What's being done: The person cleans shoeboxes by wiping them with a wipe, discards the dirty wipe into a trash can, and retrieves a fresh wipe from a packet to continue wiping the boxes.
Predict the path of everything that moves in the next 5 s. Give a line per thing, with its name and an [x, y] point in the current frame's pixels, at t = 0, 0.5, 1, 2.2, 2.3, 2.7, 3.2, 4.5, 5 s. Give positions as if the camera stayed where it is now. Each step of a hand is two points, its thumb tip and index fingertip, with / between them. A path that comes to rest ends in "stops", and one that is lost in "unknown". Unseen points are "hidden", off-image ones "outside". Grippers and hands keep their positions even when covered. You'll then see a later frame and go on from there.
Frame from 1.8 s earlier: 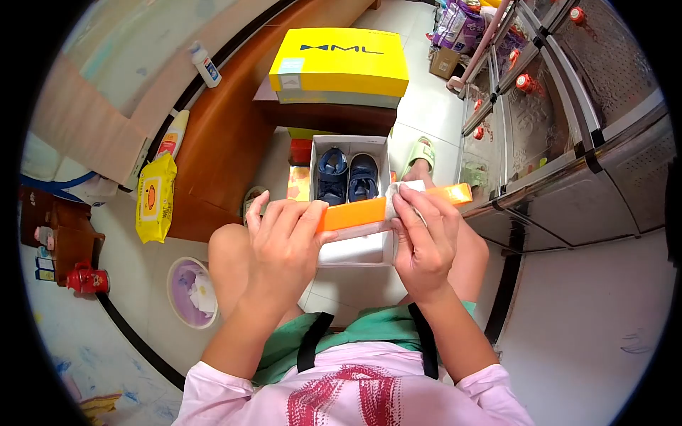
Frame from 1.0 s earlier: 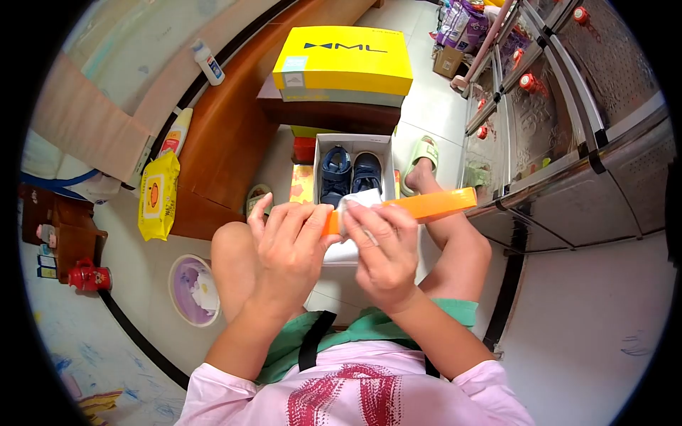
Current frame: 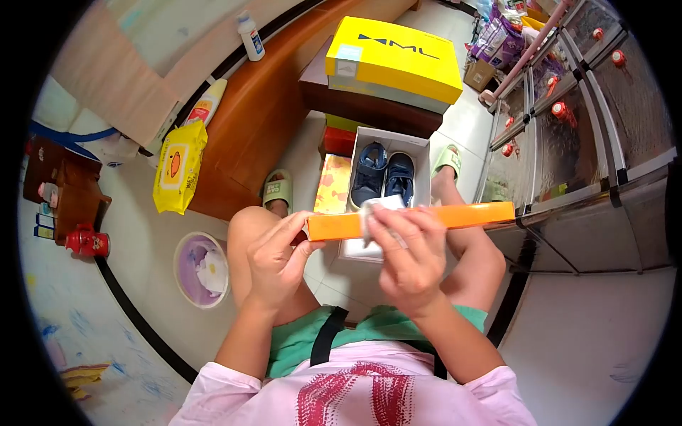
orange shoebox lid: [413, 218] [410, 228] [412, 231] [417, 225] [417, 225] [419, 221] [445, 212] [396, 213] [396, 216]
crumpled dirty wipe: [378, 210] [325, 223] [330, 226] [411, 220] [396, 215] [374, 211] [420, 204] [447, 233] [406, 241]
left hand: [312, 240]/[311, 212] [314, 246]/[310, 219] [319, 247]/[317, 222] [321, 243]/[318, 219] [322, 243]/[318, 219] [323, 238]/[320, 213] [368, 229]/[387, 199] [340, 206]/[342, 202] [320, 205]/[325, 201]
right hand: [385, 244]/[375, 221] [333, 257]/[322, 232] [333, 260]/[321, 235] [405, 251]/[396, 229] [391, 255]/[387, 231] [368, 247]/[364, 223] [417, 235]/[412, 212] [461, 228]/[453, 219] [420, 242]/[412, 227]

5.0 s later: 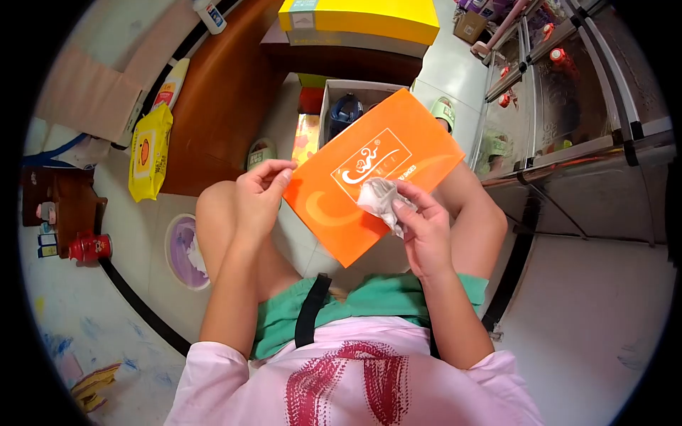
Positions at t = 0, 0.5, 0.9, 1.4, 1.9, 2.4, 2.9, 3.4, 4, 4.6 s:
orange shoebox lid: [373, 173] [370, 169] [371, 168] [372, 168] [386, 154] stops
crumpled dirty wipe: [382, 201] [365, 224] [333, 228] [334, 213] [355, 243] [204, 288] [191, 250] [209, 235] hidden hidden
yellow wet wipe packet: [149, 153] [149, 153] [149, 153] [149, 153] [149, 153] [149, 153] [149, 153] [149, 153] [149, 153] [161, 160]
left hand: [283, 168]/[289, 163] [330, 249]/[339, 247] [327, 243]/[336, 242] [325, 239]/[333, 240] [318, 246]/[323, 246] [186, 299]/[166, 291] [188, 264]/[189, 253] [209, 244]/[207, 240] [150, 210]/[155, 224] [157, 171]/[141, 157]
right hand: [398, 201]/[388, 184] [363, 222]/[364, 209] [334, 230]/[329, 217] [339, 208]/[333, 201] [349, 241]/[347, 211] [189, 292]/[171, 246] [170, 251]/[168, 230] [181, 257]/[173, 240] [160, 198]/[178, 174] [149, 155]/[166, 154]

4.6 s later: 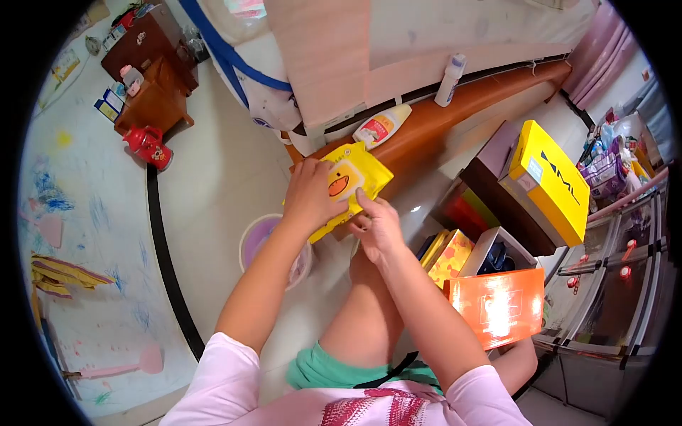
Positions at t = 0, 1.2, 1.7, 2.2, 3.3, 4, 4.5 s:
yellow wet wipe packet: [344, 189] [490, 352] [485, 345] [485, 344] [478, 340] [484, 347] [492, 345]
clean white wipe: hidden hidden hidden hidden [503, 347] [426, 361] [425, 361]
left hand: [339, 199]/[327, 167] [478, 361]/[502, 353] [473, 367]/[477, 367] [476, 349]/[477, 346] [469, 405]/[470, 378] [463, 348]/[458, 337] [456, 342]/[451, 326]
right hand: [356, 188]/[357, 190] [513, 355]/[504, 334] [500, 351]/[497, 331] [486, 355]/[492, 334] [483, 347]/[490, 332] [483, 354]/[496, 337] [497, 345]/[505, 332]

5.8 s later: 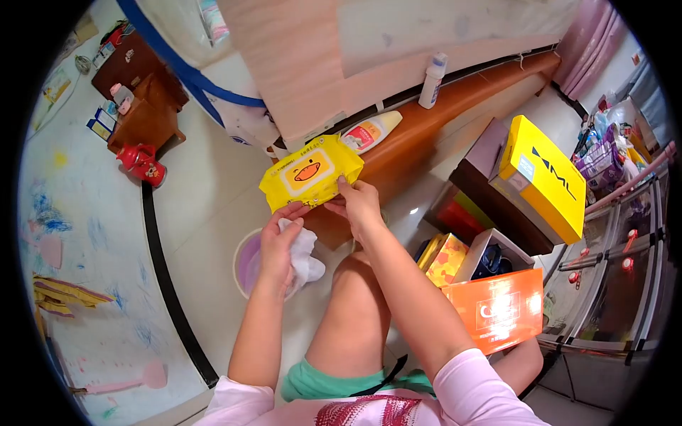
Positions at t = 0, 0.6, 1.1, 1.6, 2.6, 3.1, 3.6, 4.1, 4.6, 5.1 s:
clean white wipe: [302, 256] [411, 301] [471, 365] [475, 369] hidden hidden [469, 377] [532, 351] [532, 320] [522, 327]
left hand: [302, 220]/[300, 205] [428, 278]/[425, 254] [480, 365]/[484, 337] [456, 371]/[465, 344] unknown
right hand: [340, 174]/[331, 184] [419, 315]/[414, 293] [460, 376]/[454, 364] [481, 375]/[476, 372] unknown

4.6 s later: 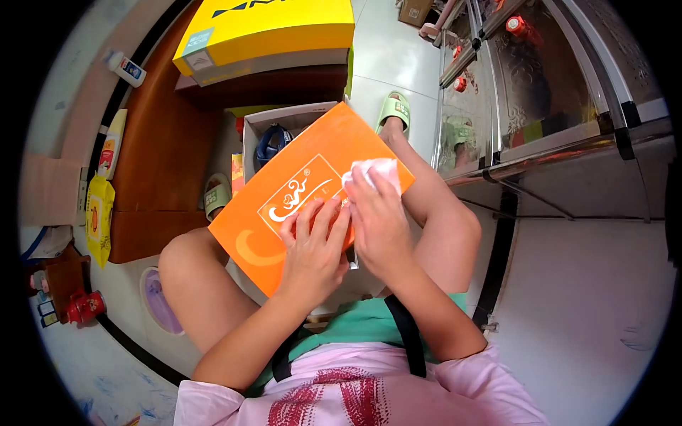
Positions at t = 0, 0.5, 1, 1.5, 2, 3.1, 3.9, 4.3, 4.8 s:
orange shoebox lid: [309, 195] [309, 195] [310, 199] [315, 222] [323, 231] [314, 248] [319, 244] [319, 252] [315, 252]
clean white wipe: [375, 176] [363, 196] [400, 226] [404, 240] [416, 258] [296, 286] [336, 263] [445, 169] [437, 244]
left hand: [336, 259]/[347, 208] [336, 257]/[343, 213] [247, 286]/[218, 262] [246, 328]/[221, 281] [216, 320]/[241, 312] [232, 334]/[245, 327] [230, 330]/[236, 329] [232, 339]/[250, 333] [208, 336]/[229, 303]
right hand: [354, 209]/[349, 184] [370, 224]/[358, 200] [413, 214]/[405, 199] [418, 218]/[412, 203] [428, 241]/[424, 223] [301, 315]/[290, 287] [331, 293]/[329, 263] [450, 182]/[446, 165] [437, 217]/[417, 212]

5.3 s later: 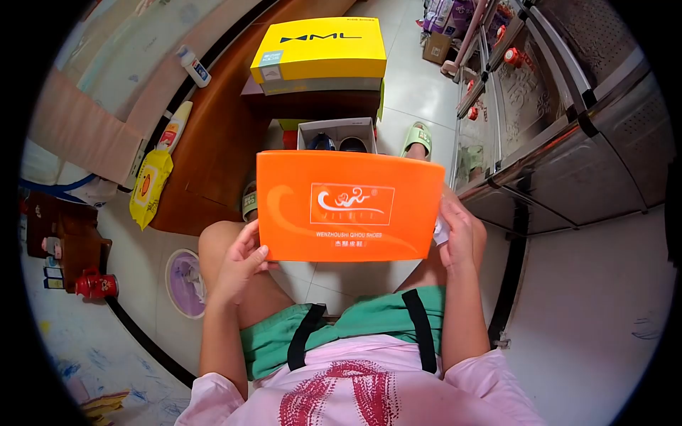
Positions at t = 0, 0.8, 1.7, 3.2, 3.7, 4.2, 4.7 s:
orange shoebox lid: [350, 207] [345, 210] [341, 181] [346, 60] stops
clean white wipe: [440, 230] [438, 224] [442, 220] [420, 218] [410, 217] [416, 213] [417, 199]
white shoebox with navy shoes: [336, 137] [336, 137] [336, 137] [336, 137] [350, 179] [338, 175] [342, 180]
left hand: [265, 242]/[267, 222] [263, 245]/[263, 224] [240, 202]/[241, 185] [360, 246]/[354, 237] [390, 235]/[376, 224] [322, 229]/[323, 219] [287, 209]/[296, 202]
right hand: [442, 200]/[431, 197] [449, 209]/[442, 191] [433, 201]/[430, 183] [417, 212]/[418, 206] [412, 210]/[408, 204] [418, 205]/[418, 200] [417, 191]/[423, 185]

